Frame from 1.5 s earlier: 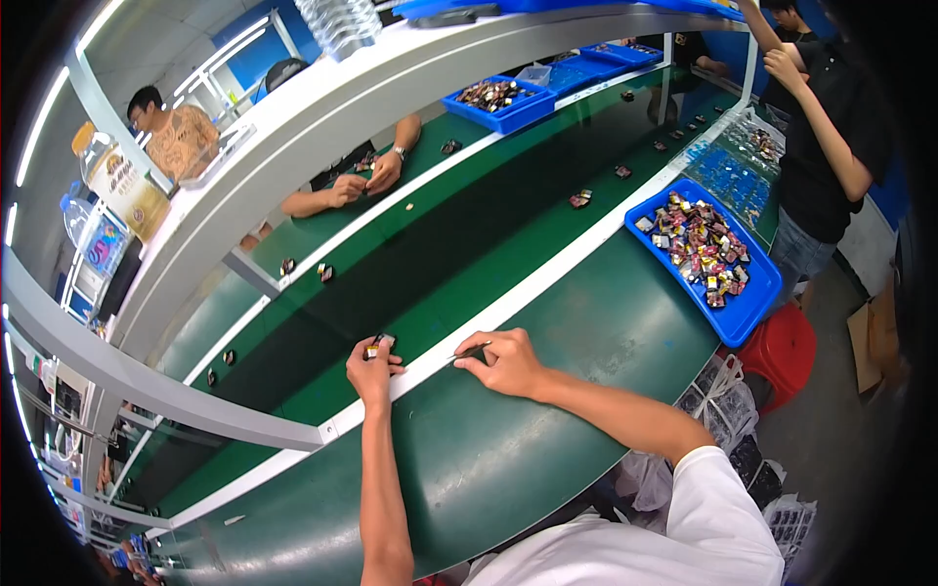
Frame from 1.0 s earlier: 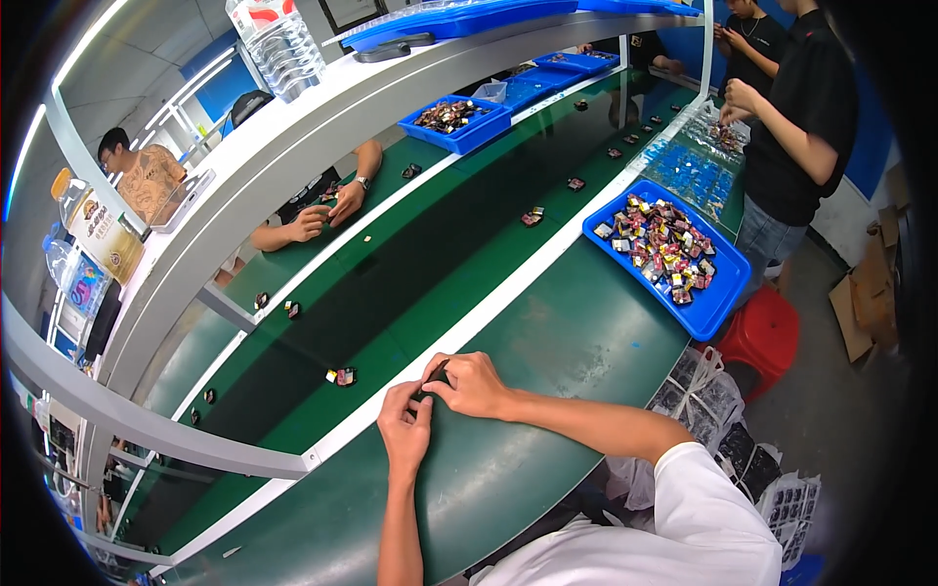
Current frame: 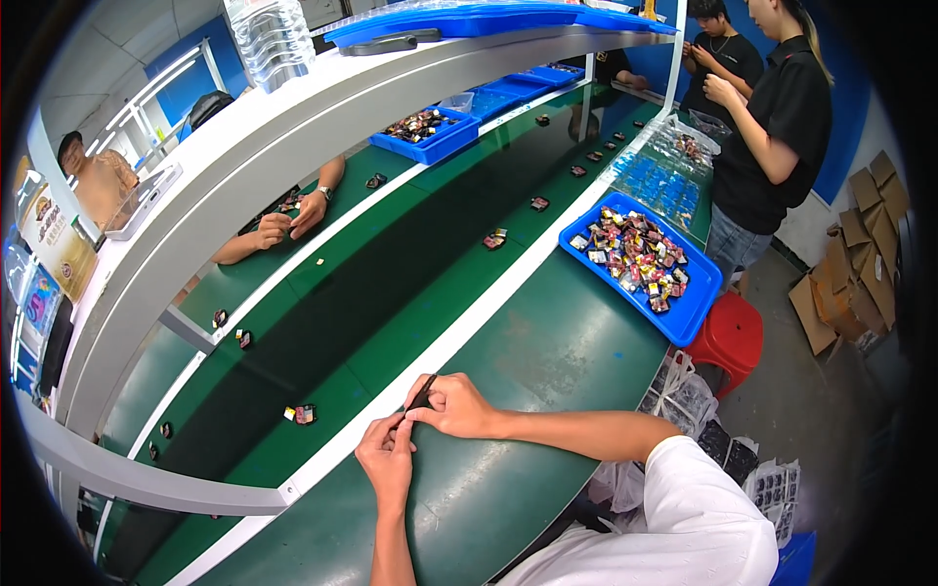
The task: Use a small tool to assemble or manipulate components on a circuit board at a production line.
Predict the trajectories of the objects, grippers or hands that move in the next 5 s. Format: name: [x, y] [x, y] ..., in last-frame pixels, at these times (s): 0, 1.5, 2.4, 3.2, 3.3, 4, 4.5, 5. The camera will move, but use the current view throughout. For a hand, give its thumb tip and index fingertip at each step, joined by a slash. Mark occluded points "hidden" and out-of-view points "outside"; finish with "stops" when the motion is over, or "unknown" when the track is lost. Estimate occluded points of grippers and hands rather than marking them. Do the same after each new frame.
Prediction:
small black circuit module with yellow battery: [495, 239] [495, 239] [495, 239] [495, 239] [495, 239] [495, 239] [495, 239] [437, 292]
left hand: [408, 420]/[405, 416] [409, 422]/[408, 418] [410, 419]/[408, 416] [412, 419]/[408, 414] [412, 419]/[408, 414] [355, 388]/[368, 386] [424, 291]/[421, 298] [421, 294]/[413, 303]

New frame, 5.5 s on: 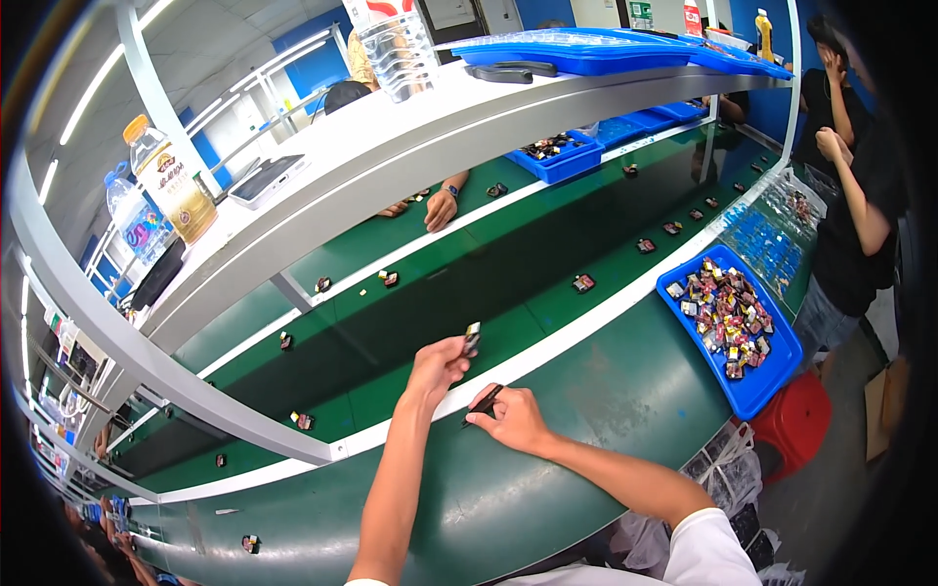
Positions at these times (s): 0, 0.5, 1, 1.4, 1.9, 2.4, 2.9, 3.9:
black tweezers: [482, 403] [486, 403] [499, 396] [508, 382] [506, 392] [507, 395] [506, 397] [517, 387]
small black circuit module with yellow battery: [471, 340] [408, 401] [379, 424] [380, 418] [403, 423] [402, 421] [406, 416] [391, 418]
left hand: [461, 341]/[471, 343] [423, 387]/[436, 380] [447, 406]/[450, 395] [454, 412]/[455, 397] [468, 420]/[470, 403] [462, 415]/[465, 402] [464, 407]/[463, 391] [454, 406]/[461, 396]
right hand: [471, 417]/[478, 407] [476, 414]/[480, 405] [489, 406]/[493, 397] [498, 389]/[500, 388] [484, 403]/[488, 404] [480, 406]/[484, 406] [476, 405]/[483, 404] [521, 354]/[501, 392]

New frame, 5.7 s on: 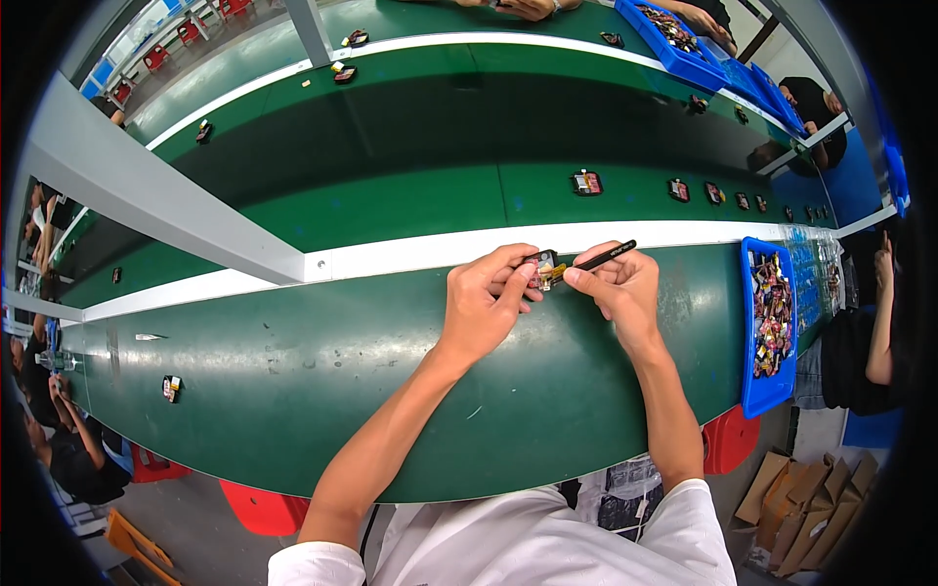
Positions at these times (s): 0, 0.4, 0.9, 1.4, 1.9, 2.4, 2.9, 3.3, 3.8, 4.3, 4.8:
black tweezers: [594, 262] [594, 264] [595, 273] [593, 281] [593, 279] [590, 280] [587, 285] [585, 290] stops
right hand: [570, 274]/[579, 264] [566, 276]/[575, 267] [562, 279]/[575, 271] [559, 283]/[570, 277] [561, 285]/[574, 296] [561, 285]/[573, 282] unknown

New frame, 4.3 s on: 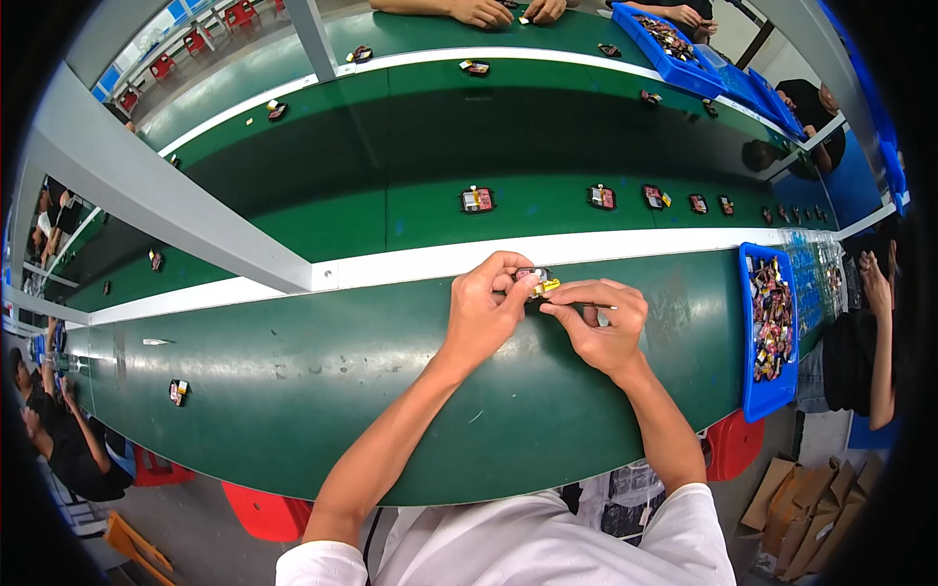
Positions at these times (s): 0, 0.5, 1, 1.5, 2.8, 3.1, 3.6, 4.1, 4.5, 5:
black tweezers: [580, 305] [581, 304] [576, 310] [582, 296] [578, 307] [573, 305] [585, 287] [571, 290] [590, 277] [606, 277]
small black circuit module with yellow battery: [535, 281] [536, 276] [539, 281] [547, 281] [544, 281] [543, 280] [492, 219] [479, 197] stops
left hand: [532, 279]/[529, 269] [534, 281]/[528, 262] [529, 277]/[522, 269] [533, 271]/[527, 266] [534, 282]/[532, 268] [530, 282]/[527, 269] [474, 218]/[468, 208] [485, 212]/[479, 196] [551, 282]/[563, 270] [572, 289]/[572, 282]
right hand: [550, 304]/[558, 299] [550, 300]/[558, 297] [550, 304]/[553, 304] [554, 297]/[564, 292] [554, 302]/[560, 303] [553, 302]/[555, 300] [559, 287]/[570, 280] [551, 289]/[563, 283] [570, 280]/[581, 273] [582, 283]/[593, 273]

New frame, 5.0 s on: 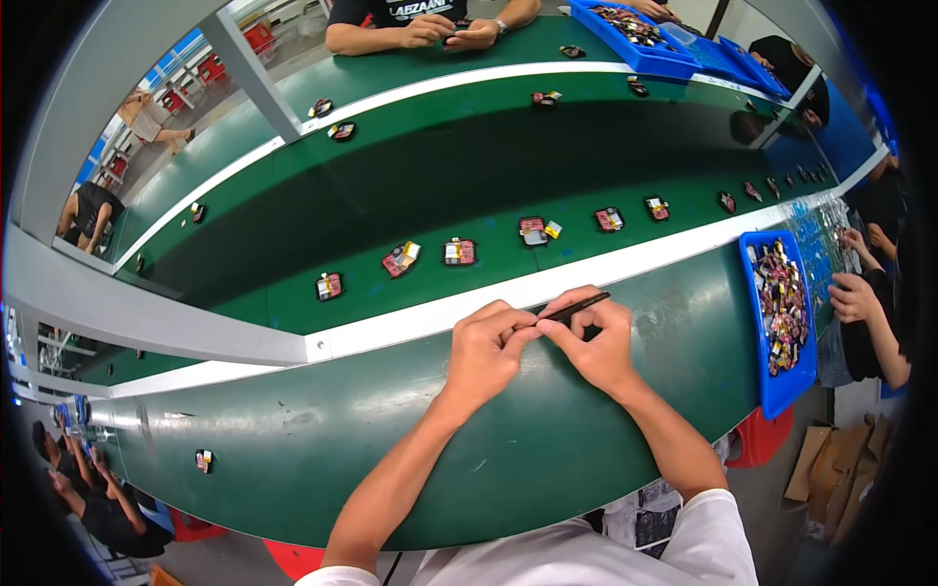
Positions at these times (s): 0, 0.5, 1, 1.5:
black tweezers: [570, 309] [581, 307] [594, 299] [597, 298]
left hand: [536, 328]/[534, 321] [551, 324]/[552, 309] [462, 284]/[466, 256] [457, 281]/[459, 248]
right hand: [544, 320]/[554, 308] [565, 312]/[569, 307] [576, 303]/[581, 298] [581, 301]/[585, 295]

